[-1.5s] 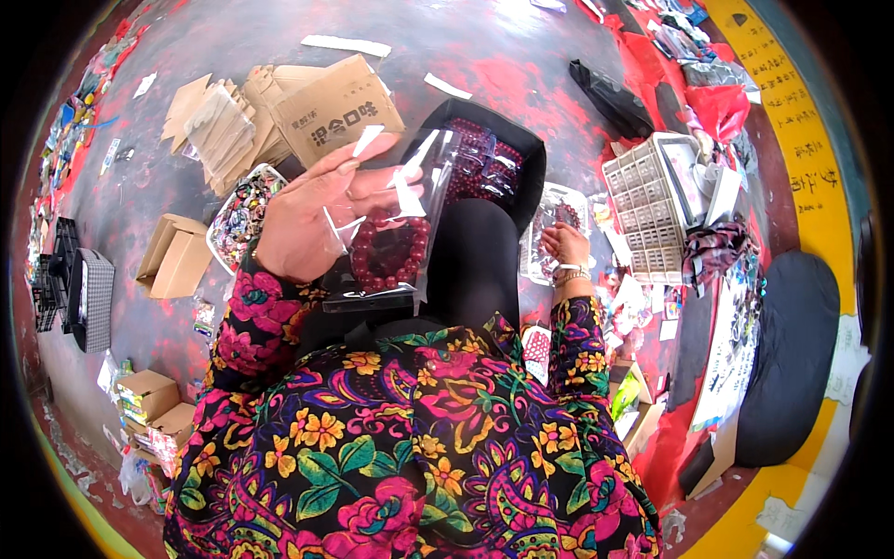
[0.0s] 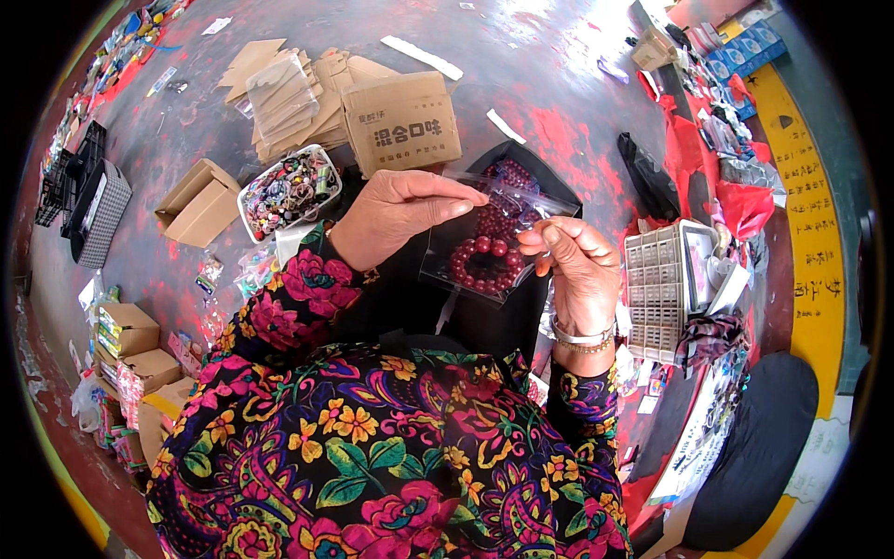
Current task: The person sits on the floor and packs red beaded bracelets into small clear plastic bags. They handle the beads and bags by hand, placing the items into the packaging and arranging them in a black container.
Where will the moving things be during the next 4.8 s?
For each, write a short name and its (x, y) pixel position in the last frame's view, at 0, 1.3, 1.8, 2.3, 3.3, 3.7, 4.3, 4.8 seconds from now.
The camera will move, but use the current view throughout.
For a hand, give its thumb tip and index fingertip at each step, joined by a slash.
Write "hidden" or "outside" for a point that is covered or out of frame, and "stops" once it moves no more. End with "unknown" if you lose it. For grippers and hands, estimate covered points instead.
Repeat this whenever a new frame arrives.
clear plastic bag with red beaded bracelet: (492, 245) (490, 242) (490, 236) (489, 237) (494, 232) (506, 231) (506, 259) (500, 245)
left hand: (459, 205)/(478, 201) (442, 190)/(458, 202) (445, 157)/(471, 164) (461, 188)/(482, 189) (461, 182)/(482, 194) (488, 208)/(492, 211) (511, 243)/(514, 232) (488, 214)/(497, 218)
right hand: (553, 230)/(541, 223) (571, 236)/(556, 234) (565, 237)/(554, 236) (562, 239)/(552, 241) (566, 239)/(559, 255) (550, 240)/(555, 203) (523, 244)/(533, 240) (550, 251)/(559, 246)

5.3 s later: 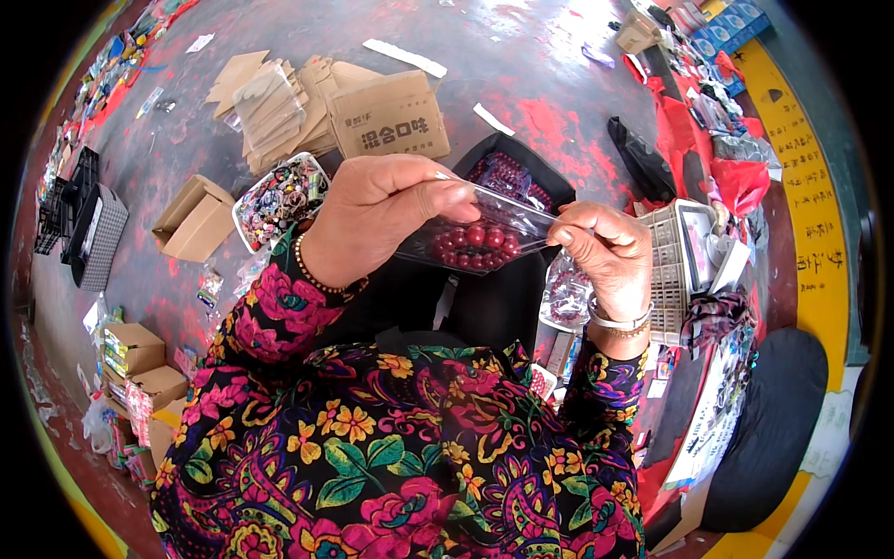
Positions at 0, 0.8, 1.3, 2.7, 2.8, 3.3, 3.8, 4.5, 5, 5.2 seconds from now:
clear plastic bag with red beaded bracelet: (478, 235) (482, 233) (489, 234) (517, 259) (520, 262) (527, 222) (490, 191) (487, 204) (474, 170) (480, 173)
left hand: (457, 188)/(467, 195) (433, 166)/(452, 184) (437, 171)/(458, 174) (453, 223)/(454, 221) (454, 214)/(456, 210) (492, 218)/(514, 226) (462, 188)/(484, 185) (455, 194)/(485, 196) (433, 173)/(461, 155) (442, 185)/(471, 168)
right hand: (555, 235)/(559, 230) (551, 233)/(540, 194) (555, 212)/(539, 209) (590, 258)/(579, 251) (596, 251)/(580, 246) (604, 199)/(586, 196) (543, 212)/(524, 204) (544, 204)/(529, 190) (507, 213)/(502, 205) (523, 210)/(517, 205)

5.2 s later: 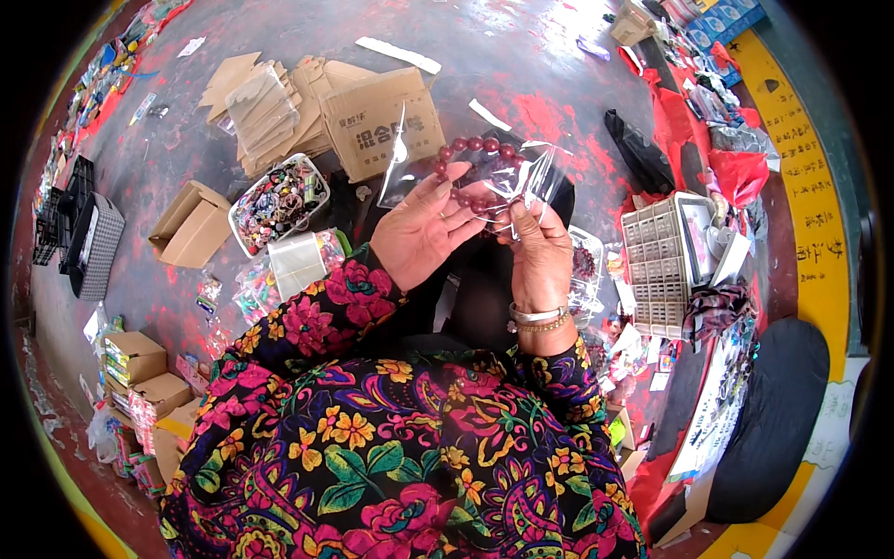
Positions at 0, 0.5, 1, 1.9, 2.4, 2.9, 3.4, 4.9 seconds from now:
clear plastic bag with red beaded bracelet: (475, 172) (526, 188) (521, 227) (484, 241) (486, 244) (487, 253) (486, 260) (486, 184)
left hand: (437, 186)/(466, 167) (477, 299)/(491, 306) (440, 202)/(457, 196) (463, 218)/(489, 220) (475, 233)/(503, 223) (481, 251)/(498, 249) (467, 220)/(492, 232) (411, 164)/(441, 155)
right hand: (520, 208)/(514, 204) (579, 187)/(581, 182) (557, 238)/(560, 233) (520, 207)/(514, 197) (517, 210)/(516, 202) (507, 217)/(505, 215) (511, 220)/(510, 222) (517, 214)/(515, 206)

